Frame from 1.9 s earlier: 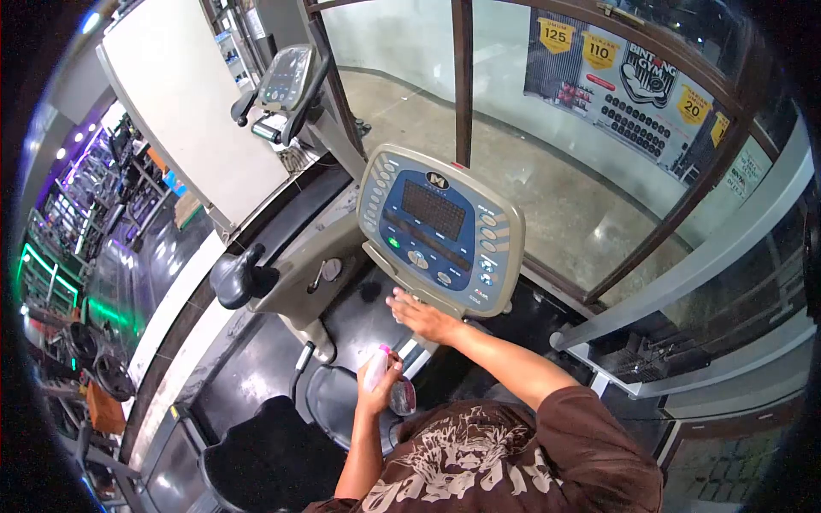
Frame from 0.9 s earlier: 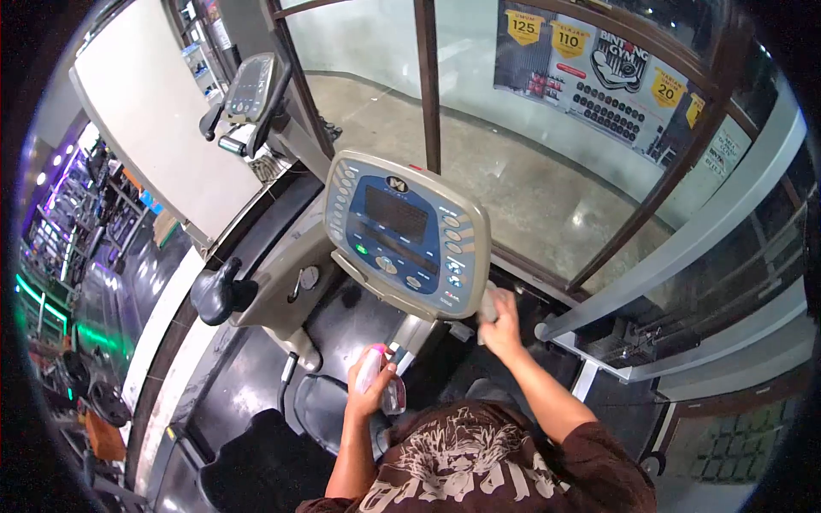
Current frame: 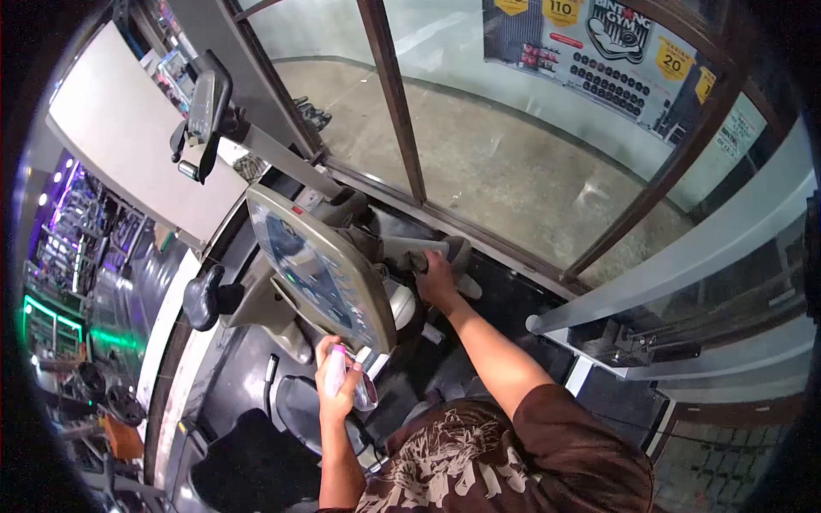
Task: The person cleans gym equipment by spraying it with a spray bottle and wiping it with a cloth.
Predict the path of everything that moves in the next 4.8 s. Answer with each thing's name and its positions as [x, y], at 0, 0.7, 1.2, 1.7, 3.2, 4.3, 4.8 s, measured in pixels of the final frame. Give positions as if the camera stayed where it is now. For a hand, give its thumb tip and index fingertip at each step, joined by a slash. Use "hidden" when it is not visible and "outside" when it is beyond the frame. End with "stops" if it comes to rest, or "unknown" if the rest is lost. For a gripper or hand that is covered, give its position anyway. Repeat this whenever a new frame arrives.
clear spray bottle with pink nozzle: [349, 378] [363, 373] [362, 367] [357, 374] [296, 419] [287, 430] [287, 436]
beige cleaning cloth: [416, 263] [419, 255] [436, 307] [428, 298] [426, 350] [306, 344] [335, 334]
left hand: [359, 368]/[351, 368] [367, 356]/[358, 354] [365, 354]/[357, 352] [362, 358]/[355, 361] [302, 409]/[300, 396] [291, 418]/[292, 410] [290, 422]/[290, 416]
right hand: [418, 274]/[422, 251] [417, 262]/[415, 244] [445, 312]/[430, 294] [435, 298]/[429, 285] [419, 333]/[440, 316] [327, 374]/[310, 361] [362, 364]/[351, 347]

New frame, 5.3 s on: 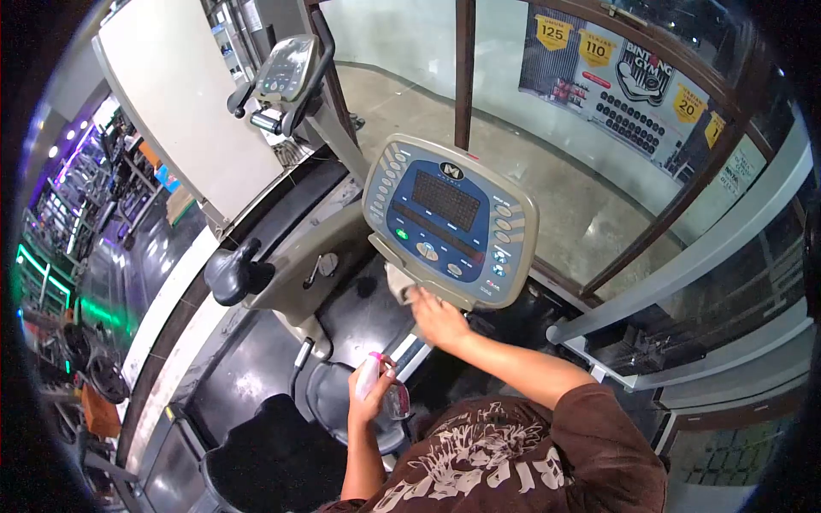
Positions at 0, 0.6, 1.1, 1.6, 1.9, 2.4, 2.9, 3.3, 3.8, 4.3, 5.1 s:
clear spray bottle with pink nozzle: [382, 387] [366, 395] [374, 392] [376, 381] [411, 369] [497, 353] [530, 316] [530, 317] [526, 318] [524, 336] [463, 385]
beige cleaning cloth: [402, 285] [461, 326] [446, 308] [548, 293] [519, 291] [521, 230] [523, 262] [519, 252] [534, 271] [522, 283] [524, 326]
left hand: [392, 374]/[388, 370] [374, 380]/[372, 375] [383, 377]/[381, 370] [385, 366]/[382, 362] [424, 358]/[421, 349] [508, 345]/[503, 340] [542, 310]/[534, 307] [538, 313]/[533, 309] [534, 314]/[529, 309] [529, 330]/[527, 325] [471, 378]/[468, 372]
right hand: [422, 317]/[416, 296] [470, 358]/[463, 347] [480, 331]/[468, 316] [552, 312]/[555, 289] [513, 301]/[519, 279] [517, 240]/[521, 225] [535, 290]/[527, 274] [519, 258]/[516, 240] [539, 277]/[536, 259] [537, 299]/[525, 287] [536, 322]/[528, 307]

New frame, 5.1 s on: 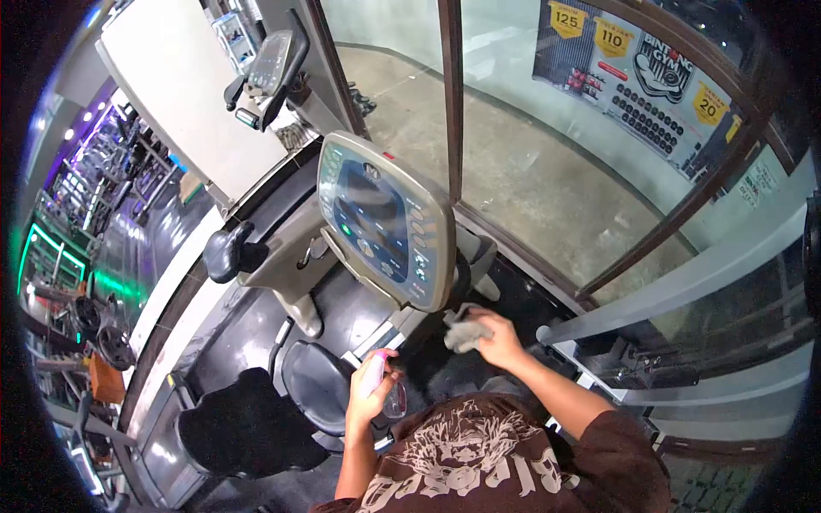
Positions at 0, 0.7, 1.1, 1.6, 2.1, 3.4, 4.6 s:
clear spray bottle with pink nozzle: [382, 383] [360, 423] [365, 422] [369, 430] [391, 421] [484, 251] [483, 250]
beige cleaning cloth: [464, 333] [451, 312] [453, 309] [469, 301] [478, 306] [514, 227] [445, 216]
left hand: [392, 379]/[389, 373] [373, 416]/[374, 403] [378, 415]/[379, 404] [383, 424]/[383, 412] [406, 415]/[406, 407] [498, 250]/[490, 243] [491, 251]/[484, 241]
right hand: [478, 331]/[472, 313] [442, 341]/[424, 324] [409, 325]/[402, 309] [426, 324]/[414, 315] [494, 276]/[492, 268] [517, 210]/[502, 215] [450, 225]/[448, 217]

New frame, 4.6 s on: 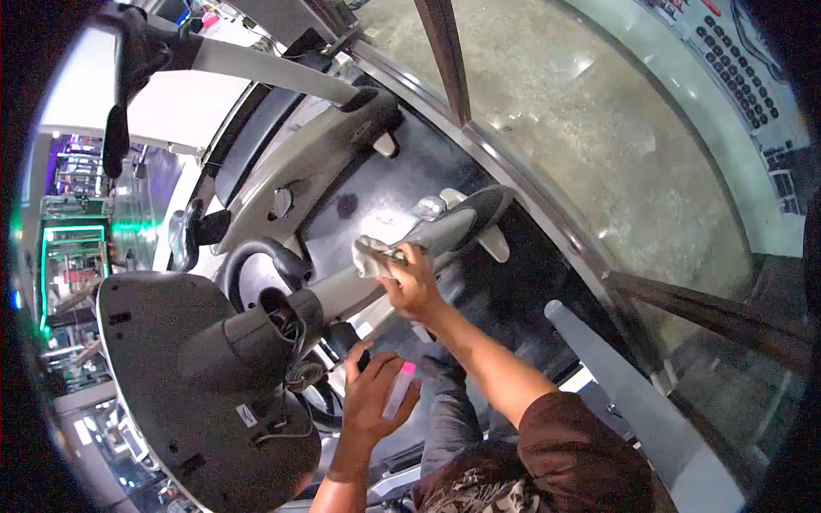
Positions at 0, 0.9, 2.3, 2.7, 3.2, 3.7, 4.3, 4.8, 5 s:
beige cleaning cloth: [373, 258] [417, 232] [459, 230] [462, 248] [396, 290] [365, 233] [430, 212] [356, 240] [351, 244]
right hand: [378, 278]/[378, 257] [417, 250]/[424, 239] [440, 240]/[448, 241] [461, 252]/[462, 251] [393, 295]/[396, 299] [369, 245]/[384, 248] [426, 211]/[440, 209] [358, 247]/[375, 248] [360, 257]/[375, 261]

